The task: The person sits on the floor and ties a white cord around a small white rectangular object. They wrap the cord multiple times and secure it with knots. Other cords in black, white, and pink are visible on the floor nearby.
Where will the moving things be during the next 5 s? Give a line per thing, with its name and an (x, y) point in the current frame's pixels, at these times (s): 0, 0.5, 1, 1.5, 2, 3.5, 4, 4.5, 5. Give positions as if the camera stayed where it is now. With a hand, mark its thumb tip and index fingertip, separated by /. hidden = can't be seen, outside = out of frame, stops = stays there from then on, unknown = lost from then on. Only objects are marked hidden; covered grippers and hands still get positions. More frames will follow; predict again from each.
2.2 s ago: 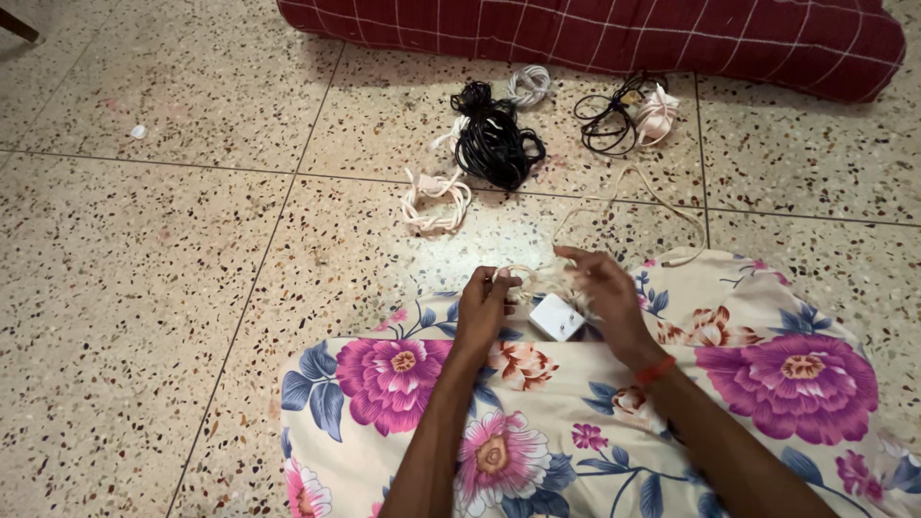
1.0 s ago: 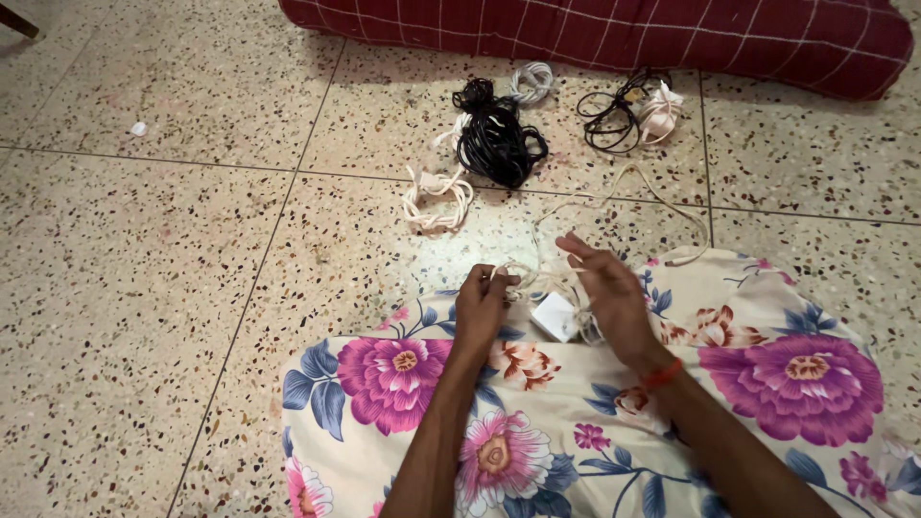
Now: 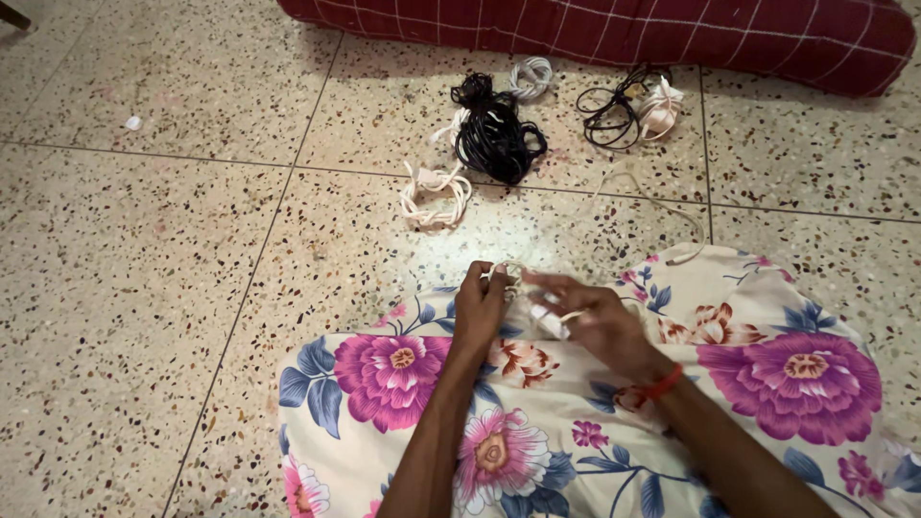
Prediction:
white charging cord: (521, 283) (524, 281) (524, 302) (529, 291) (561, 305) (573, 305) (543, 283) (533, 284) (532, 285)
left hand: (502, 269)/(501, 276) (507, 269)/(509, 278) (503, 269)/(503, 277) (502, 269)/(501, 276) (496, 268)/(497, 276) (522, 293)/(516, 282) (515, 286)/(517, 265) (518, 287)/(522, 270) (524, 287)/(527, 288)
right hand: (568, 321)/(576, 328) (539, 321)/(548, 287) (543, 342)/(553, 356) (537, 319)/(546, 301) (561, 299)/(549, 314) (616, 253)/(630, 244) (562, 282)/(558, 267) (538, 295)/(540, 267) (543, 297)/(543, 268)

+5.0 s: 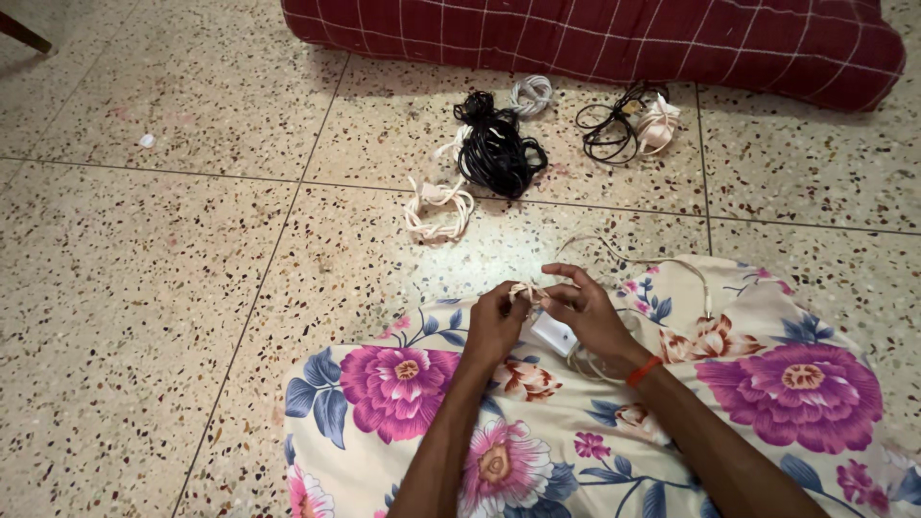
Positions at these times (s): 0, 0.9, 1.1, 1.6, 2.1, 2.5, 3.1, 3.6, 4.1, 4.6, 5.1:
white charging cord: (532, 295) (537, 285) (551, 282) (538, 285) (558, 291) (534, 294) (569, 298) (538, 295) (544, 289) (575, 278) (532, 291)
left hand: (525, 296)/(527, 298) (527, 289)/(520, 274) (525, 289)/(529, 282) (529, 295)/(528, 277) (513, 298)/(516, 276) (528, 293)/(530, 306) (519, 290)/(526, 284) (520, 288)/(533, 296) (521, 288)/(521, 270) (512, 288)/(522, 283) (513, 285)/(529, 276)
right hand: (544, 307)/(543, 278) (564, 281)/(554, 284) (577, 266)/(568, 263) (550, 305)/(547, 286) (609, 259)/(593, 272) (545, 315)/(546, 298) (610, 269)/(598, 281) (549, 301)/(553, 287) (551, 290)/(568, 267) (626, 248)/(630, 242) (541, 299)/(549, 287)

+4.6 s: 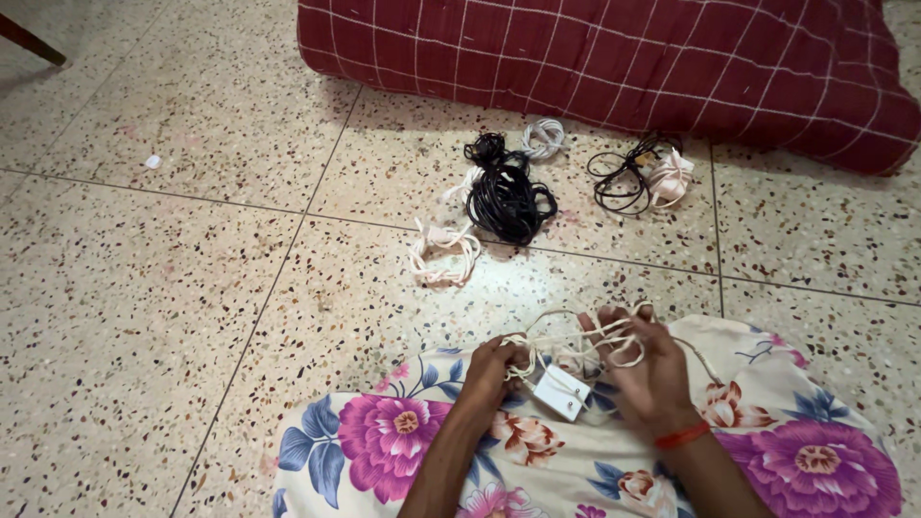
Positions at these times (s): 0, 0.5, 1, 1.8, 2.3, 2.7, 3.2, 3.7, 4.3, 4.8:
white charging cord: (578, 344) (535, 354) (534, 356) (536, 356) (600, 341) (526, 357) (534, 357) (541, 358) (621, 345) (542, 350)
right hand: (633, 321)/(637, 314) (544, 366)/(552, 354) (544, 367)/(547, 355) (554, 365)/(555, 351) (660, 310)/(660, 313) (532, 380)/(531, 357) (566, 341)/(559, 344) (553, 369)/(553, 352) (660, 312)/(650, 310) (550, 367)/(551, 327)

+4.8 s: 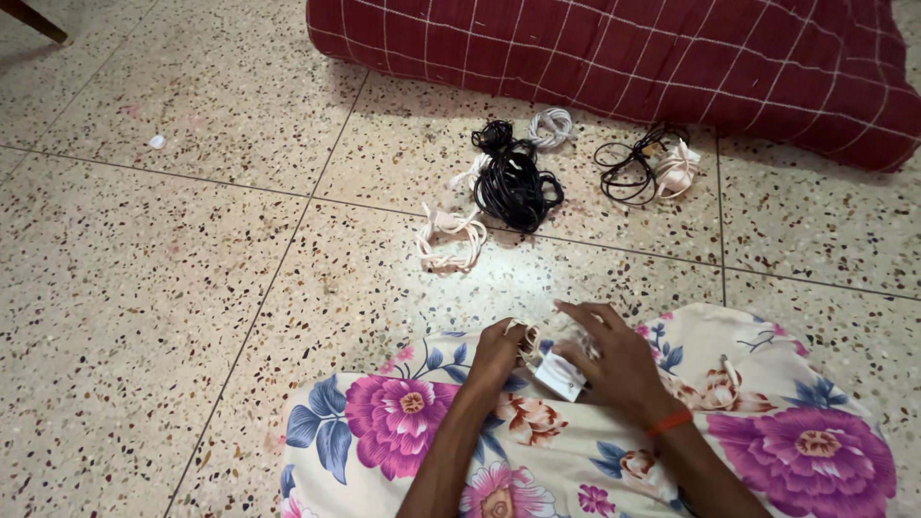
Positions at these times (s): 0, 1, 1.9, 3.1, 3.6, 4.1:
left hand: (523, 328)/(534, 336) (520, 328)/(531, 336) (523, 331)/(520, 314) (519, 328)/(534, 318) (519, 332)/(526, 296) (544, 336)/(530, 335)
right hand: (558, 352)/(560, 313) (558, 355)/(557, 344) (565, 353)/(570, 344) (563, 343)/(565, 331) (541, 361)/(542, 346) (548, 343)/(551, 322)

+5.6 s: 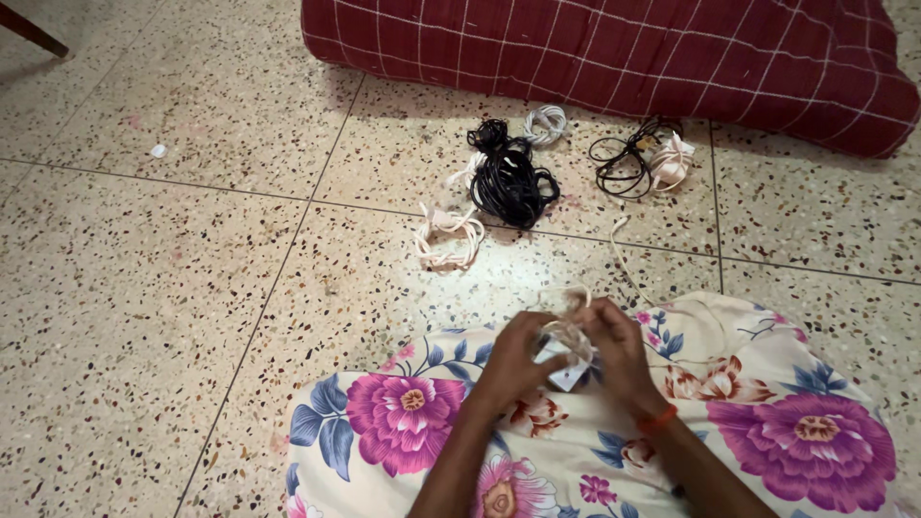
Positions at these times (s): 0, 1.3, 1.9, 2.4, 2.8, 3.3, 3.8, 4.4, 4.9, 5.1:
white charging cord: (570, 334) (633, 307) (562, 333) (614, 334) (560, 341) (598, 314) (585, 324) (549, 326) (560, 325) (564, 320)
left hand: (570, 360)/(555, 321) (548, 320)/(536, 326) (544, 326)/(527, 316) (542, 320)/(529, 321) (542, 321)/(520, 315) (550, 327)/(537, 321) (544, 329)/(538, 311) (538, 320)/(536, 321) (527, 318)/(525, 320) (524, 315)/(524, 323)
right hand: (583, 317)/(574, 322) (706, 281)/(700, 295) (582, 321)/(567, 326) (681, 277)/(657, 306) (558, 351)/(552, 321) (637, 295)/(619, 296) (596, 317)/(592, 306) (559, 337)/(557, 317) (565, 334)/(571, 324) (609, 307)/(599, 307)

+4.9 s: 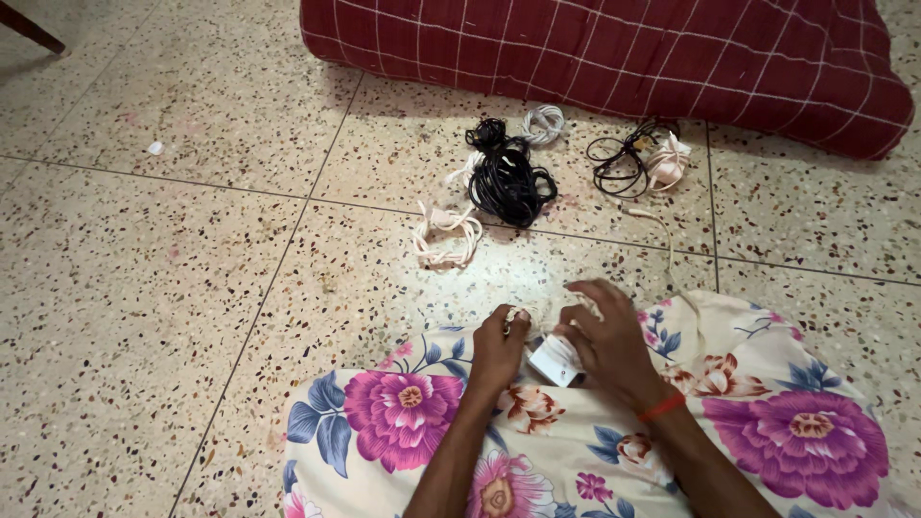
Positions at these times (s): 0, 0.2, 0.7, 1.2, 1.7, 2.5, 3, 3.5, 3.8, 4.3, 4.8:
white charging cord: (558, 321) (562, 317) (566, 319) (560, 322) (551, 326) (667, 303) (550, 330) (730, 324) (575, 331) (571, 335) (606, 320)
left hand: (525, 314)/(524, 317) (523, 312)/(522, 320) (534, 316)/(519, 307) (526, 317)/(524, 293) (537, 324)/(532, 305) (524, 318)/(525, 294) (527, 325)/(530, 300) (515, 319)/(519, 301) (526, 316)/(527, 300) (514, 316)/(518, 301) (528, 306)/(535, 291)
right hand: (564, 330)/(569, 320) (607, 303)/(598, 304) (611, 285)/(606, 289) (552, 338)/(553, 314) (539, 350)/(537, 322) (703, 283)/(675, 286) (541, 346)/(545, 317) (712, 299)/(698, 301) (576, 349)/(573, 325) (565, 350)/(577, 346) (596, 335)/(604, 334)

